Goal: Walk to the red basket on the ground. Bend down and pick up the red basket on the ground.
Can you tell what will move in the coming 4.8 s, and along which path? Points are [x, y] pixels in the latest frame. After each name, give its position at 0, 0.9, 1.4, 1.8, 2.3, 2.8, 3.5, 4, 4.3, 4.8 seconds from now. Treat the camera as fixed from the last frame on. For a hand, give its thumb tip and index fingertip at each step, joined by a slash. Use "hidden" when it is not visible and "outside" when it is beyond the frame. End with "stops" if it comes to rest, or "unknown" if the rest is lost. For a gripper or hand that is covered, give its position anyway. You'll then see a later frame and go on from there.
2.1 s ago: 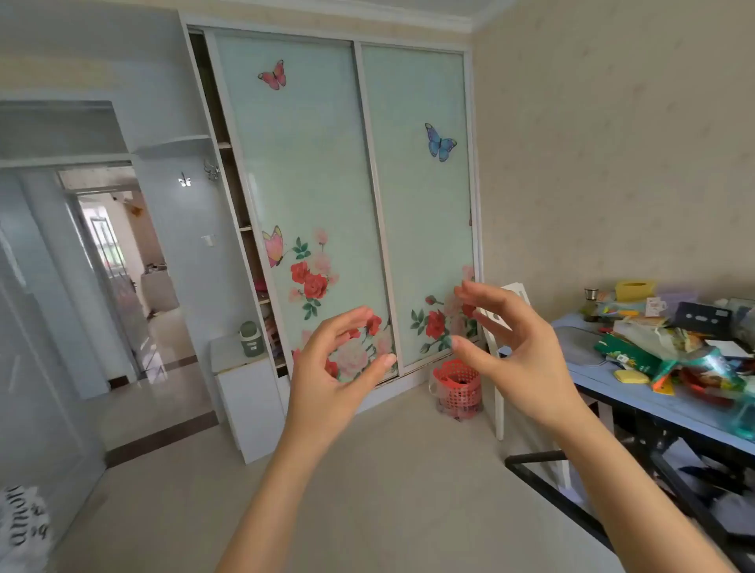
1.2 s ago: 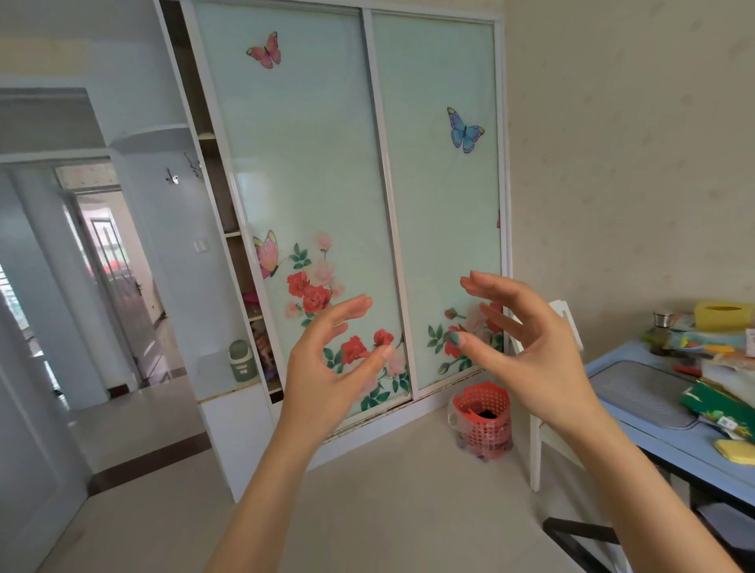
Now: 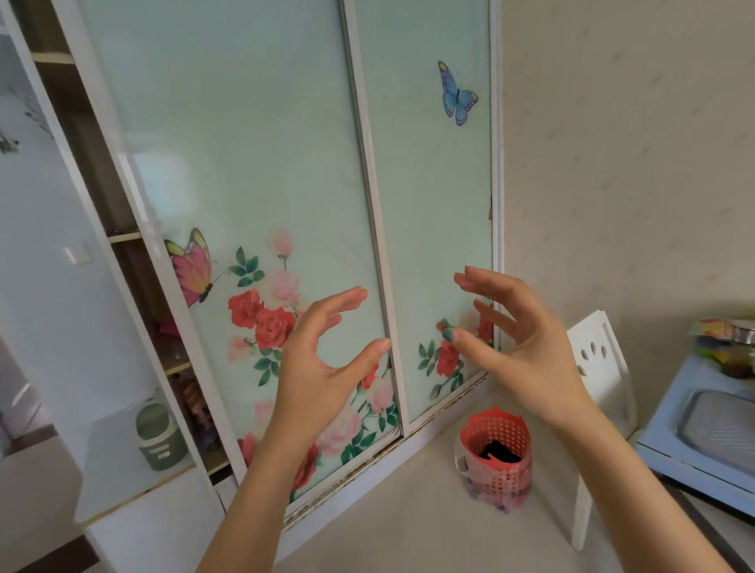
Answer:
left hand: [389, 342]/[368, 292] [403, 243]/[396, 222] [402, 230]/[397, 213] [408, 224]/[406, 210] [441, 226]/[441, 214] [466, 240]/[468, 232] [481, 301]/[485, 296] [481, 350]/[483, 348] [482, 379]/[482, 374] [481, 404]/[480, 402]
right hand: [447, 333]/[458, 274] [426, 235]/[432, 212] [415, 223]/[423, 206] [422, 221]/[430, 205] [450, 221]/[460, 207] [477, 237]/[488, 226] [497, 300]/[513, 300] [507, 354]/[522, 357] [511, 392]/[526, 396] [511, 422]/[527, 429]

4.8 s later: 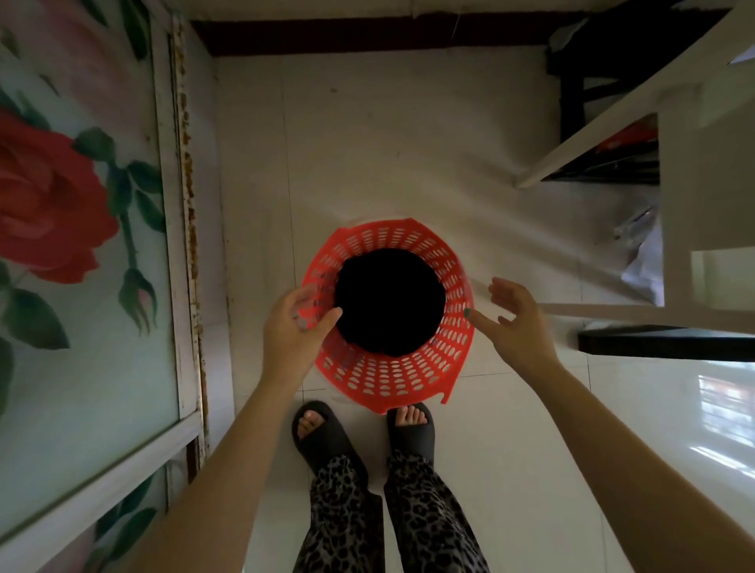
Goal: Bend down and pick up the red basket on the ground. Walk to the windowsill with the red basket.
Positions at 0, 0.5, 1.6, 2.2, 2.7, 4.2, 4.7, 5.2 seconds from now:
red perforated plastic basket: [387, 313] [387, 313] [387, 313] [387, 313] [387, 313] outside outside outside
left hand: [339, 309]/[319, 287] [328, 310]/[279, 296] [315, 329]/[318, 312] [314, 322]/[316, 298] [323, 485]/[334, 427] unknown
right hand: [463, 309]/[490, 281] [460, 312]/[490, 287] [463, 306]/[471, 296] [528, 318]/[534, 298] outside unknown

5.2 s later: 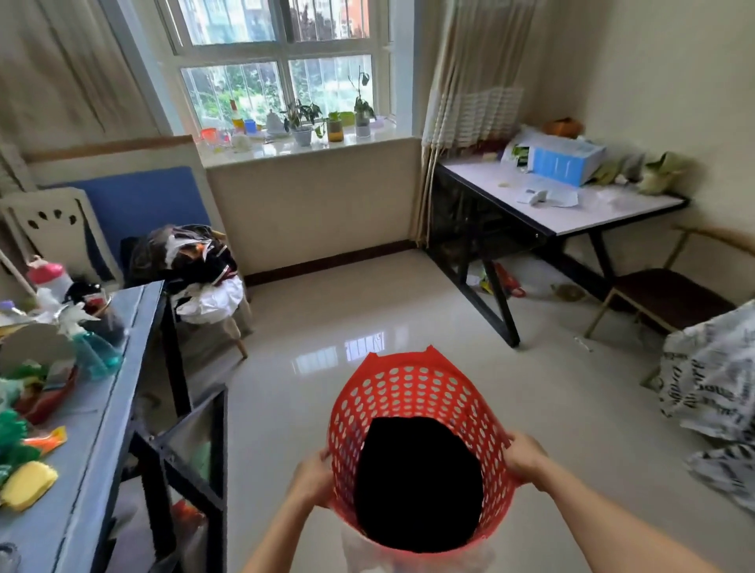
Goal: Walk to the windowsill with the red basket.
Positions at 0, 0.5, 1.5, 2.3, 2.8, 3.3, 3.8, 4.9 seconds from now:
red perforated plastic basket: [420, 461] [403, 394] [378, 301] [363, 262] [354, 243] [354, 233] [359, 234] [367, 283]
left hand: [340, 463]/[341, 445] [313, 344]/[316, 353] [320, 244]/[324, 247] [309, 196]/[314, 202] [295, 180]/[302, 186] [307, 169]/[309, 177] [319, 165]/[323, 171] [330, 215]/[332, 216]
right hand: [501, 449]/[486, 438] [438, 370]/[434, 364] [409, 248]/[407, 250] [379, 205]/[378, 207] [359, 191]/[359, 193] [362, 182]/[361, 183] [368, 177]/[369, 177] [377, 226]/[377, 224]

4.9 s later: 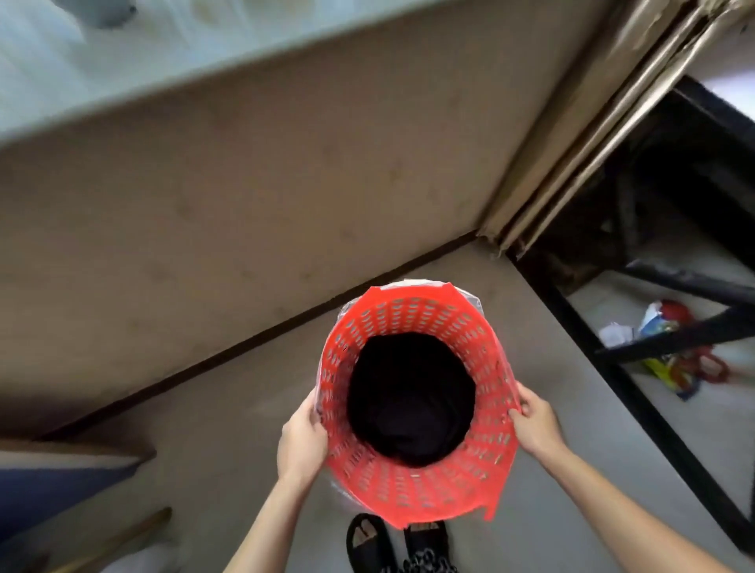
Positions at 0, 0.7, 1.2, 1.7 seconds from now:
red perforated plastic basket: [416, 403] [409, 405] [405, 409] [402, 415]
left hand: [329, 398]/[331, 379] [341, 410]/[347, 402] [350, 407]/[348, 392] [345, 417]/[342, 399]
right hand: [507, 411]/[495, 379] [472, 415]/[467, 390] [462, 420]/[461, 400] [454, 427]/[457, 407]

